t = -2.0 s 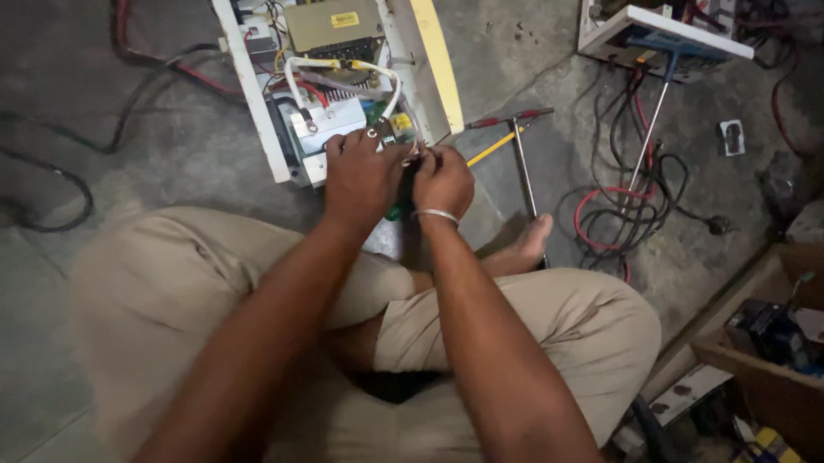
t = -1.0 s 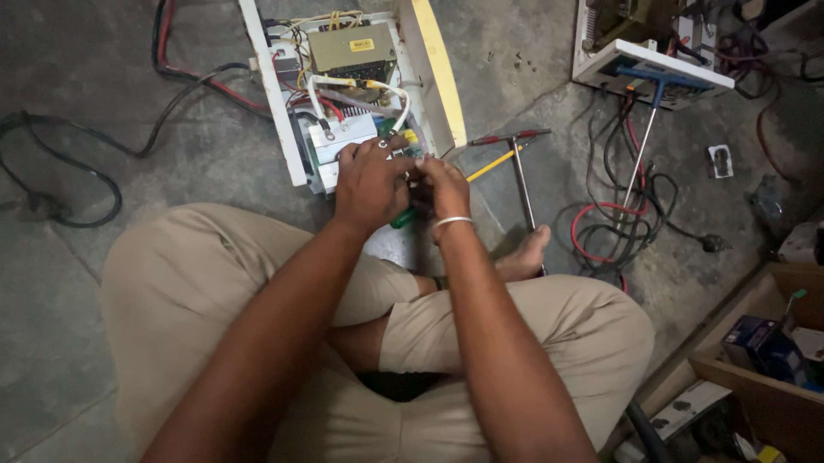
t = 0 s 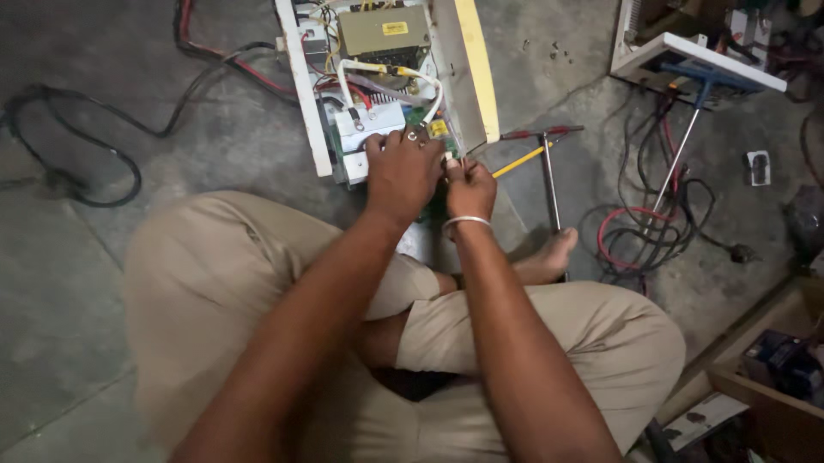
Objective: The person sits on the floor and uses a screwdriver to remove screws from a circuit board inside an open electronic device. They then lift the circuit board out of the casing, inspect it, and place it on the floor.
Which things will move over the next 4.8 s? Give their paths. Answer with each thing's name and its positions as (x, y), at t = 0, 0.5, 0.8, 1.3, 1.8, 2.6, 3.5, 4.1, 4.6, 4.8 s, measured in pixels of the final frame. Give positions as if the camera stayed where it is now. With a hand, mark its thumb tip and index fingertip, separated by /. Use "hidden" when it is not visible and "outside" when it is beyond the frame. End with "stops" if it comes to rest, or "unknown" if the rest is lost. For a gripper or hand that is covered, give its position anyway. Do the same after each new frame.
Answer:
green circuit board with silver heat sinks: (386, 129) (385, 124) (386, 124) (389, 128) (403, 112) (406, 131) (390, 136) (394, 139) (403, 137) (402, 141)
grey-sleeved wire bundle with white connector: (456, 144) (459, 139) (460, 137) (486, 101) (481, 115) (484, 106) (492, 97) stops
left hand: (436, 156)/(434, 153) (435, 156)/(433, 153) (435, 155)/(435, 153) (442, 185)/(442, 135) (396, 79)/(409, 76) (453, 185)/(439, 120) (436, 180)/(432, 140) (442, 192)/(435, 143) (448, 195)/(444, 141) (448, 198)/(446, 143)
right hand: (451, 158)/(449, 166) (453, 158)/(453, 163) (458, 162)/(462, 170) (507, 123)/(515, 123) (485, 122)/(517, 86) (505, 108)/(514, 86) (429, 106)/(438, 95) (433, 96)/(440, 93) stops

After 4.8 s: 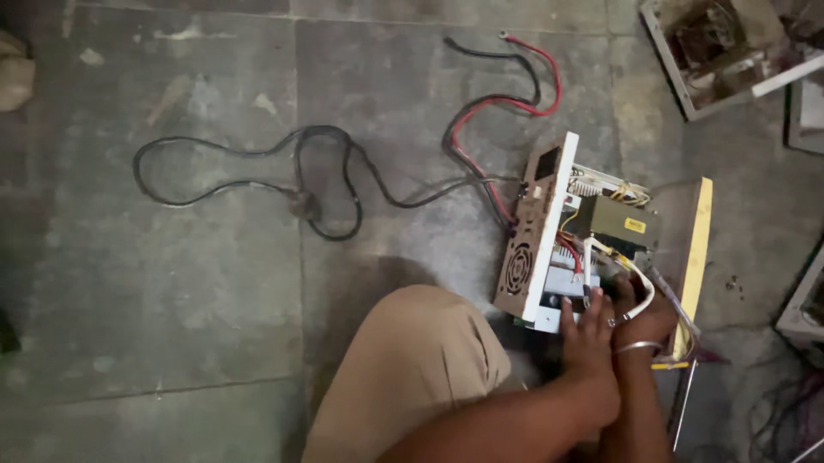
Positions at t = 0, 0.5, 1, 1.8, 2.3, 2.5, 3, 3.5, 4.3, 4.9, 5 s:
green circuit board with silver heat sinks: (574, 301) (575, 300) (576, 300) (572, 302) (564, 284) (568, 290) (572, 296) (570, 285) stops
left hand: (595, 371)/(611, 321) (588, 361)/(612, 312) (580, 374)/(610, 316) (592, 365)/(604, 317) (569, 353)/(589, 325) (586, 339)/(592, 301) (576, 336)/(590, 293) (574, 344)/(587, 294) (579, 343)/(586, 291) (589, 345)/(584, 308) (592, 347)/(585, 312)
right hand: (620, 278)/(627, 274) (619, 280)/(623, 277) (621, 276)/(626, 273) (609, 281)/(618, 276) (611, 273)/(618, 279) (613, 279)/(620, 278) (619, 275)/(624, 280) (617, 271)/(627, 271) (619, 269)/(630, 274) (642, 318)/(646, 302) (648, 304)/(655, 288)

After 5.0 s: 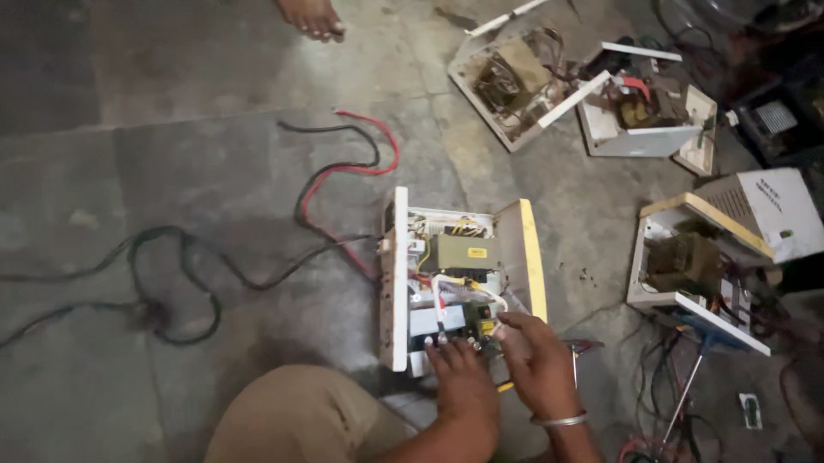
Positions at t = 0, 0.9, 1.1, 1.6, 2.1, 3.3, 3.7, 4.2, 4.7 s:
green circuit board with silver heat sinks: (451, 332) (438, 338) (437, 342) (439, 353) (447, 402) (460, 395) (458, 385) (453, 379) (447, 390)
left hand: (480, 385)/(469, 351) (489, 384)/(475, 348) (493, 380)/(475, 344) (502, 427)/(484, 394) (443, 361)/(430, 360) (434, 364)/(426, 356) (440, 369)/(441, 336) (432, 366)/(431, 337) (434, 382)/(432, 350)
right hand: (501, 337)/(504, 319) (456, 300)/(454, 296) (444, 319)/(439, 305) (450, 338)/(445, 323) (467, 391)/(463, 372) (450, 429)/(469, 385) (439, 410)/(462, 374) (436, 412)/(455, 376) (435, 425)/(457, 386)

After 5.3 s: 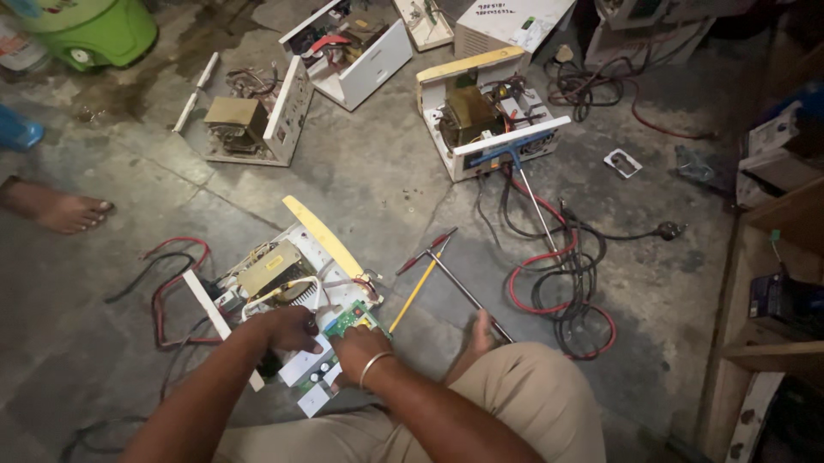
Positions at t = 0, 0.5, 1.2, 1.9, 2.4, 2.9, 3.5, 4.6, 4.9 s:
green circuit board with silver heat sinks: (327, 358) (323, 354) (323, 354) (324, 354) (325, 354) (318, 353) (312, 361) (295, 349) (290, 327)
left hand: (316, 352)/(313, 333) (313, 349)/(310, 331) (308, 333)/(309, 326) (307, 328)/(306, 322) (314, 302)/(310, 299) (254, 304)/(254, 290) (196, 287)/(192, 277) (274, 362)/(304, 335) (277, 358)/(285, 329)
right hand: (335, 388)/(336, 345) (333, 385)/(334, 342) (328, 391)/(318, 328) (325, 383)/(318, 326) (326, 385)/(315, 328) (322, 371)/(293, 331) (335, 371)/(283, 346) (333, 367)/(258, 368) (339, 305)/(319, 260)

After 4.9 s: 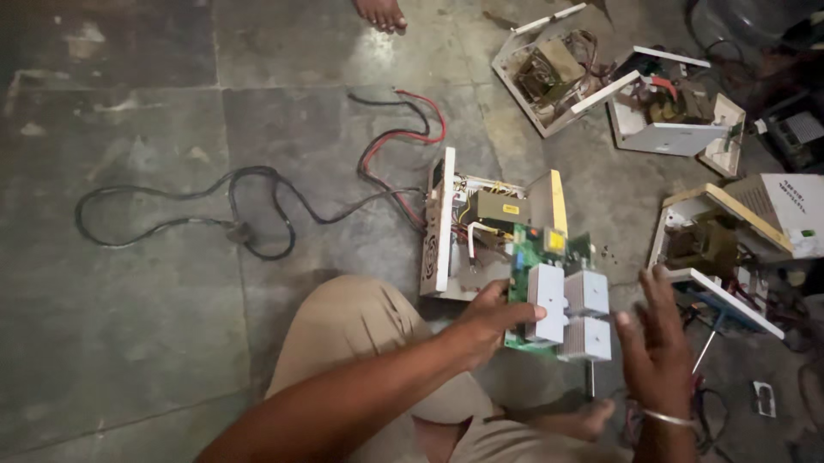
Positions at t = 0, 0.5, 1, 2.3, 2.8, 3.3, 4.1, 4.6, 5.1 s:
green circuit board with silver heat sinks: (556, 296) (555, 281) (574, 299) (606, 277) (607, 296) (602, 294) (546, 296) (545, 294) (543, 286)
left hand: (536, 310)/(531, 287) (520, 276)/(531, 275) (546, 311)/(553, 291) (548, 325)/(564, 288) (562, 355)/(573, 308) (564, 359)/(571, 307) (542, 323)/(556, 275) (534, 306)/(563, 282) (532, 299)/(541, 268)
right hand: (620, 321)/(641, 277) (603, 323)/(590, 294) (615, 313)/(577, 300) (646, 345)/(630, 289) (654, 334)/(617, 298) (648, 332)/(610, 302) (606, 320)/(570, 303) (609, 313)/(574, 305) (607, 348)/(612, 304)

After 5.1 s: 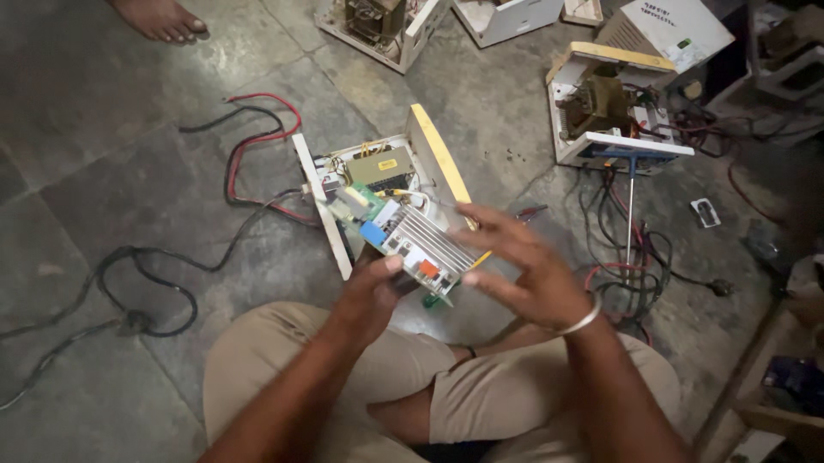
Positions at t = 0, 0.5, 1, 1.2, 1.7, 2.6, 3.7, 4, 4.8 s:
green circuit board with silver heat sinks: (406, 242) (405, 245) (413, 251) (429, 265) (417, 267) (406, 263) stops
left hand: (393, 263)/(404, 222) (397, 260)/(401, 220) (409, 269)/(402, 224) (420, 284)/(415, 231) (412, 270)/(421, 239) (383, 264)/(414, 235) (362, 255)/(415, 250) (364, 255)/(412, 249) (377, 246)/(403, 250)
right hand: (471, 279)/(456, 236) (441, 299)/(422, 264) (441, 307)/(429, 276) (443, 324)/(431, 269) (425, 321)/(424, 264) (410, 339)/(399, 284) (364, 350)/(390, 285) (363, 352)/(385, 284) (403, 294)/(405, 261)

